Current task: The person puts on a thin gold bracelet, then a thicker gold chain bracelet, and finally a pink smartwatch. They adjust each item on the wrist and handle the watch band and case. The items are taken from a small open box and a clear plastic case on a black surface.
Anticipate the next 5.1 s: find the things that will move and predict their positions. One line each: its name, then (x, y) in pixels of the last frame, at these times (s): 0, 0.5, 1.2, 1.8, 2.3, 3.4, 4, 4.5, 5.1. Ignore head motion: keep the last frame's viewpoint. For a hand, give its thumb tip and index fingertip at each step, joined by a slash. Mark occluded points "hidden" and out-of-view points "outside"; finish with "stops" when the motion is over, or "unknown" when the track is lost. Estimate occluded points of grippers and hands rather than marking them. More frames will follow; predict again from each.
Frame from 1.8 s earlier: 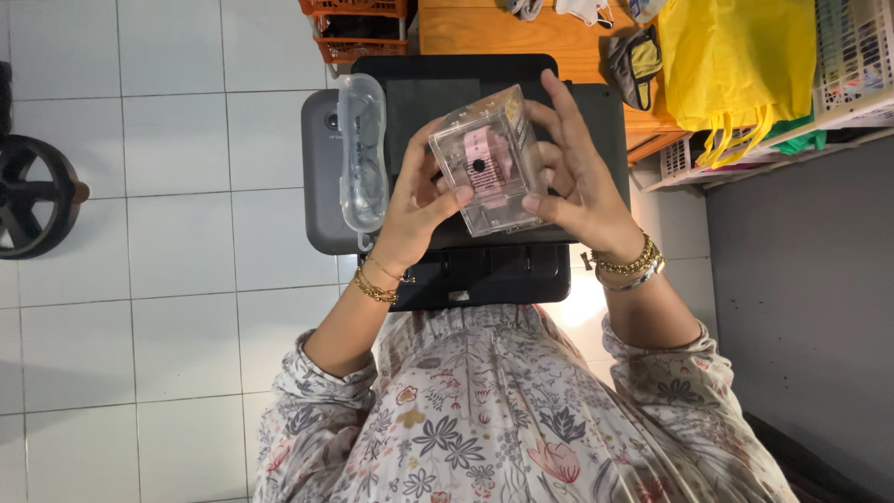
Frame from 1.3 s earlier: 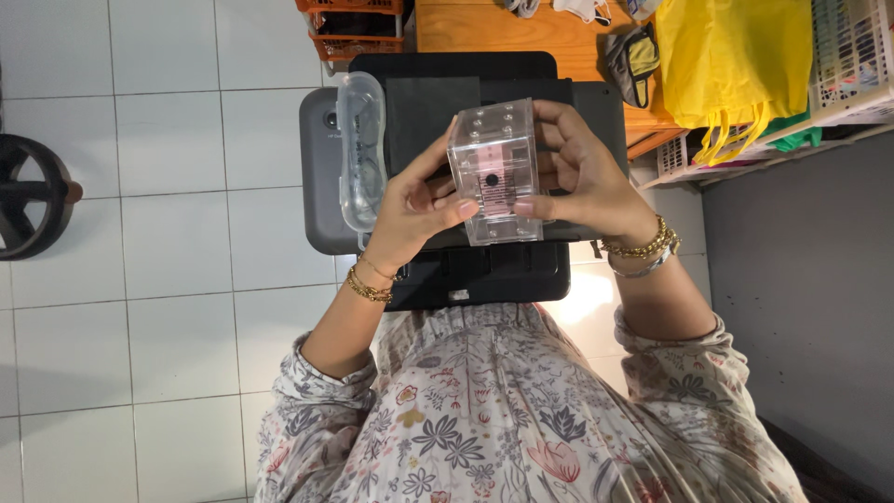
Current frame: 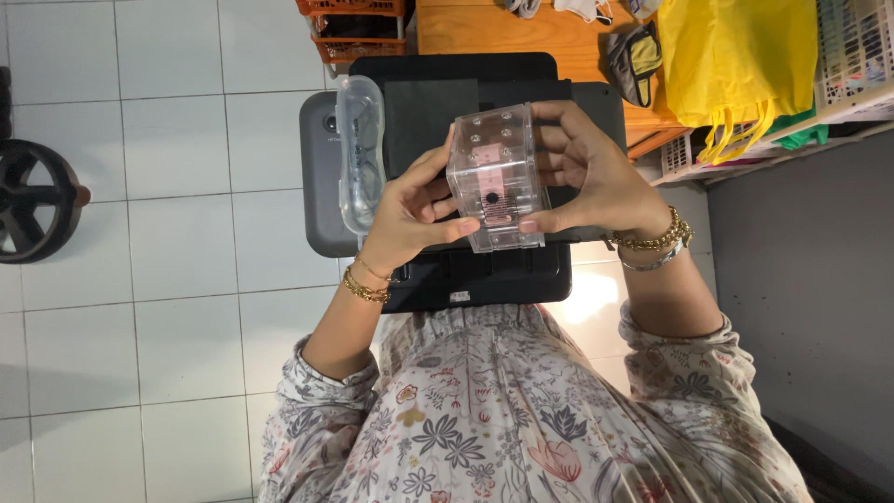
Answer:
pink smartwatch: (492, 184) (492, 182) (485, 166) (459, 152) (459, 158) (470, 160) (480, 167) (483, 172) (487, 177)
clear watch case cover: (503, 176) (503, 175) (532, 152) (596, 91) (565, 89) (553, 90) (564, 92) stops
clear watch case base with stand: (483, 182) (484, 181) (469, 167) (445, 154) (448, 153) (466, 157) (475, 165) (477, 172) (477, 176)
left hand: (470, 225)/(464, 142) (471, 223)/(462, 136) (459, 198)/(458, 138) (425, 172)/(445, 134) (408, 159)/(463, 144) (418, 151)/(479, 144) (426, 157)/(482, 153) (429, 167)/(468, 163) (428, 170)/(472, 156)
right hand: (527, 225)/(520, 115) (528, 224)/(520, 115) (552, 194)/(563, 74) (604, 140)/(625, 10) (570, 133)/(562, 34) (552, 148)/(546, 42) (533, 177)/(527, 146) (513, 189)/(495, 151) (515, 189)/(505, 153)

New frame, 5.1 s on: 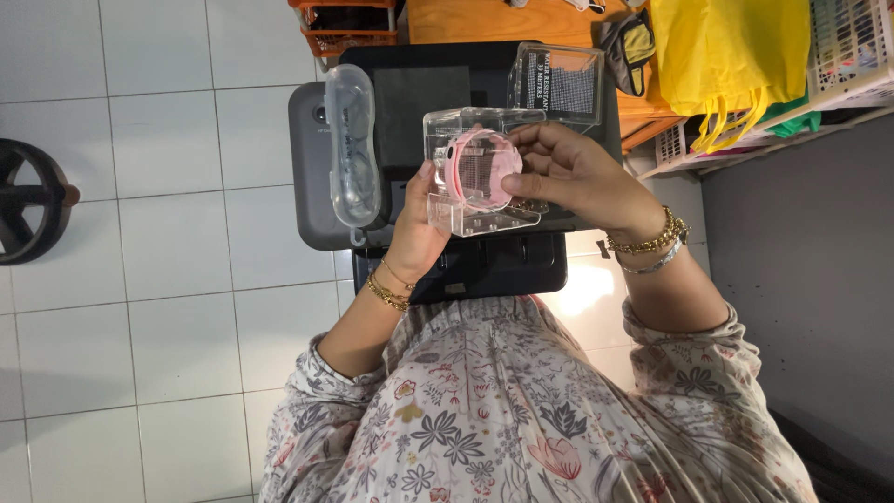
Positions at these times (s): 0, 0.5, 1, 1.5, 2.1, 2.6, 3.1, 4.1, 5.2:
pink smartwatch: (483, 170) (489, 176) (520, 109) (439, 112) (433, 110) (419, 107) stops
clear watch case cover: (557, 87) (557, 87) (557, 87) (557, 87) (557, 87) (547, 90) (556, 77) (622, 109) (575, 136)
clear watch case base with stand: (474, 170) (478, 177) (419, 159) (398, 173) (417, 177) (433, 173) (481, 180) (513, 164) (510, 161)
left hand: (423, 165)/(468, 150) (424, 167)/(469, 160) (370, 172)/(427, 139) (347, 187)/(405, 134) (364, 186)/(429, 144) (379, 178)/(448, 142) (430, 171)/(498, 148) (488, 177)/(492, 129) (503, 187)/(486, 129)
right hand: (512, 182)/(501, 147) (520, 189)/(506, 147) (561, 119)/(548, 81) (464, 109)/(472, 85) (456, 105)/(468, 84) (529, 81)/(539, 35) (554, 129)/(563, 24) (629, 143)/(680, 75) (570, 178)/(620, 95)

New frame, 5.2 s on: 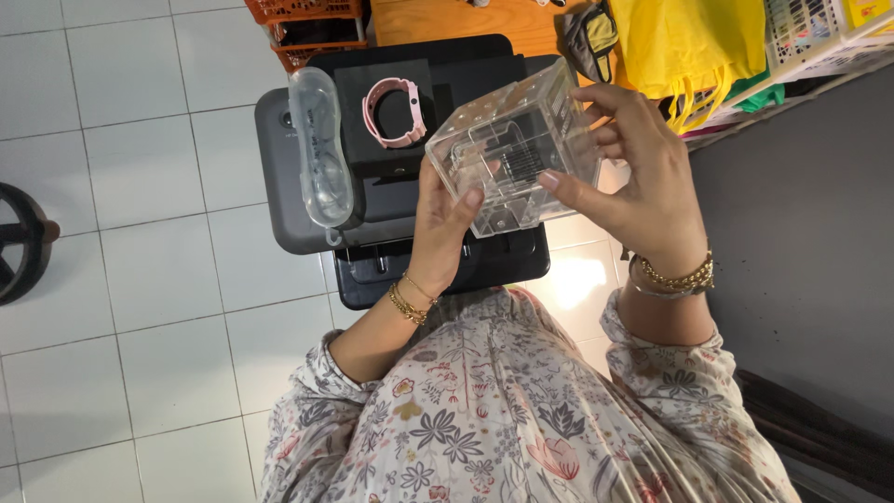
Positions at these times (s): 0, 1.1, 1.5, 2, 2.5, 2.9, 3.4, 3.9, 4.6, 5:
pink smartwatch: (394, 113) (394, 113) (394, 113) (394, 113) (394, 113) (394, 113) (394, 113) (394, 113) (382, 125) (414, 134)
clear watch case cover: (531, 144) (494, 156) (499, 160) (501, 143) (498, 67) (474, 87) (460, 105) stops
clear watch case base with stand: (483, 166) (472, 166) (479, 166) (482, 151) (493, 76) (472, 94) (460, 110) stops
left hand: (478, 192)/(457, 136) (468, 195)/(447, 148) (451, 183)/(457, 143) (434, 163)/(478, 147) (452, 183)/(457, 146) (474, 195)/(481, 168) (480, 197)/(488, 172) (457, 182)/(453, 158) (396, 159)/(387, 148) (399, 170)/(398, 158)
right hand: (542, 180)/(584, 94) (504, 209)/(525, 119) (532, 228)/(512, 90) (534, 202)/(499, 73) (513, 131)/(517, 3) (492, 140)/(475, 34) (484, 158)/(459, 55) (485, 158)/(462, 53) (465, 139)/(460, 88) (458, 148)/(448, 93)

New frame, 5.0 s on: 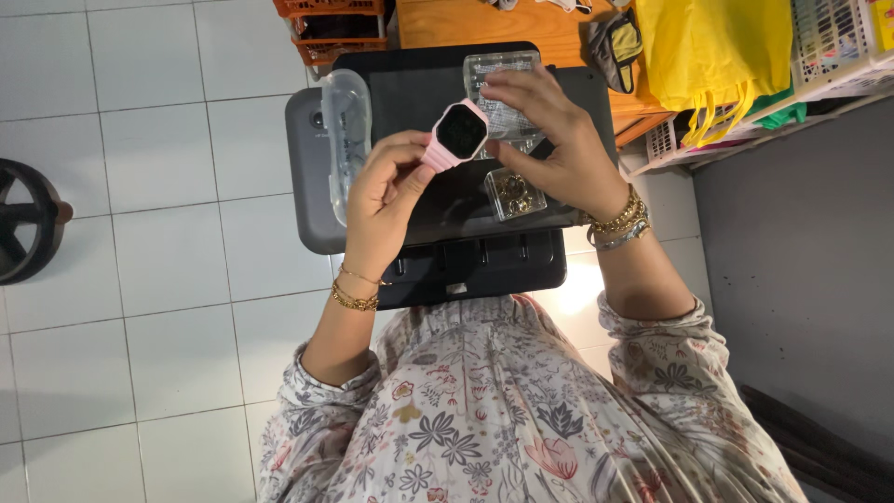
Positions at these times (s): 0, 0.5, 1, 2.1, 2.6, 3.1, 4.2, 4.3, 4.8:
pink smartwatch: (455, 136) (480, 170) (487, 181) (461, 175) (462, 167) (445, 151) (429, 165) (428, 165) (416, 161)
left hand: (430, 170)/(430, 158) (445, 194)/(449, 181) (504, 220)/(468, 173) (462, 206)/(442, 143) (444, 187)/(427, 148) (473, 197)/(461, 176) (437, 186)/(438, 174) (437, 186)/(438, 173) (414, 179)/(417, 163)
right hand: (491, 151)/(485, 96) (490, 166)/(473, 126) (476, 175)/(478, 137) (483, 193)/(472, 160) (467, 199)/(467, 177) (472, 198)/(473, 170) (462, 199)/(471, 173) (463, 199)/(471, 172) (463, 199)/(469, 180)

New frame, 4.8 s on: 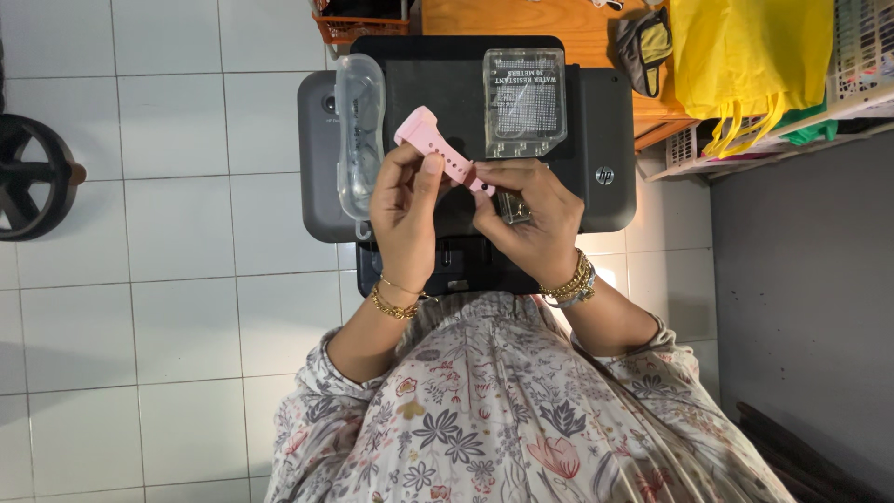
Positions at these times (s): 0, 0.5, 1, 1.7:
left hand: (432, 166)/(436, 149) (435, 168)/(433, 139) (455, 172)/(439, 134) (455, 177)/(443, 137)

